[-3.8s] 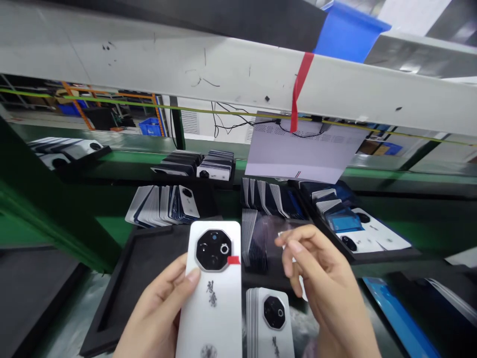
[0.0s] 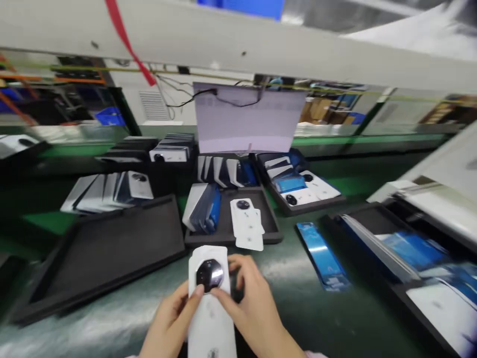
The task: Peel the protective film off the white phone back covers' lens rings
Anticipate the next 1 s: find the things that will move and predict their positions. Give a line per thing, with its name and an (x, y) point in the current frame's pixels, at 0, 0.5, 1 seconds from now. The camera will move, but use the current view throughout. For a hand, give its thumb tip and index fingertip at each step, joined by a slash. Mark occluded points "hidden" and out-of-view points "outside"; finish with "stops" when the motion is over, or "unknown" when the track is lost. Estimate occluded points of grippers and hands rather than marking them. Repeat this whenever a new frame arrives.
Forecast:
left hand: (208, 285)/(214, 284) (215, 312)/(226, 307) (212, 309)/(223, 309)
right hand: (217, 293)/(220, 275) (227, 286)/(224, 276) (227, 290)/(222, 295)

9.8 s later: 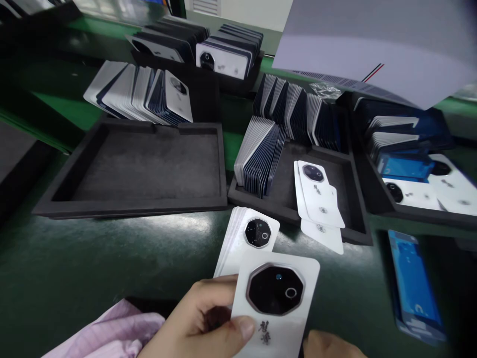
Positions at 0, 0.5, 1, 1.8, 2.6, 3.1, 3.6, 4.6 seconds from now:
white phone back cover: hidden hidden (264, 329) (264, 332) (264, 325) (318, 192) (317, 187) (317, 187)
white phone back cover: (250, 249) (250, 249) (250, 249) (250, 249) (250, 249) (250, 249) (257, 264) (261, 313)

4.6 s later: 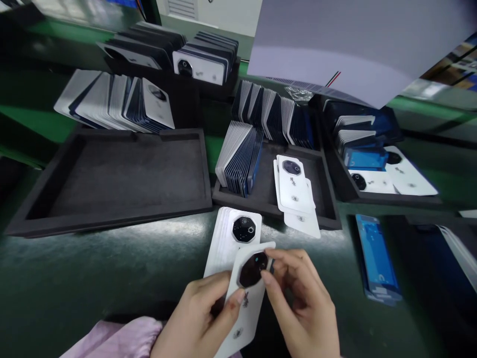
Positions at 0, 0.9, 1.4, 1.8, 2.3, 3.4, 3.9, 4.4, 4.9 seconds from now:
white phone back cover: (245, 298) (249, 308) (251, 317) (248, 320) (245, 316) (246, 316) (243, 302) (245, 305) (246, 311)
clear protective lens film: hidden hidden hidden hidden (253, 278) (278, 281) (317, 278) (363, 273) (321, 260)
left hand: (245, 288)/(247, 310) (248, 300)/(253, 320) (250, 310)/(276, 314) (235, 306)/(260, 300) (239, 292)/(256, 303) (232, 280)/(241, 286) (235, 275)/(246, 293) (237, 276)/(245, 307) (236, 277)/(249, 270)
right hand: (267, 272)/(265, 255) (271, 271)/(270, 269) (273, 268)/(269, 274) (268, 272)/(265, 274) (266, 272)/(263, 269) (304, 279)/(294, 292) (236, 321)/(229, 308) (320, 268)/(317, 271) (281, 283)/(283, 250)

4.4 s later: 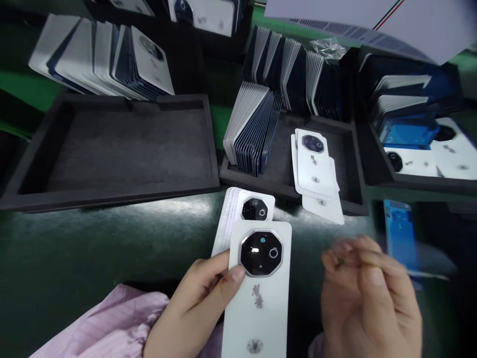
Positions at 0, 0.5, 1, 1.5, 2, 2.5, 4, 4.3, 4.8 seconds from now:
white phone back cover: (257, 295) (260, 306) (262, 302) (262, 303) (267, 310) (265, 306) (266, 306) (267, 306) (276, 304)
clear protective lens film: (421, 275) (357, 253) (310, 237) (307, 232) hidden hidden (304, 240) (295, 230) hidden
left hand: (248, 264)/(257, 294) (248, 266)/(263, 258) (253, 267)/(268, 264) (245, 272)/(257, 272) (258, 271)/(275, 280) (256, 268)/(274, 277) (263, 293)/(271, 337) (279, 325)/(306, 308) (246, 345)/(254, 283)
right hand: (353, 262)/(349, 266) (303, 277)/(304, 238) (296, 277)/(300, 248) (296, 274)/(291, 259) (313, 270)/(303, 257) (314, 274)/(289, 252) (303, 267)/(292, 255) (296, 254)/(280, 252) (291, 247)/(281, 261)

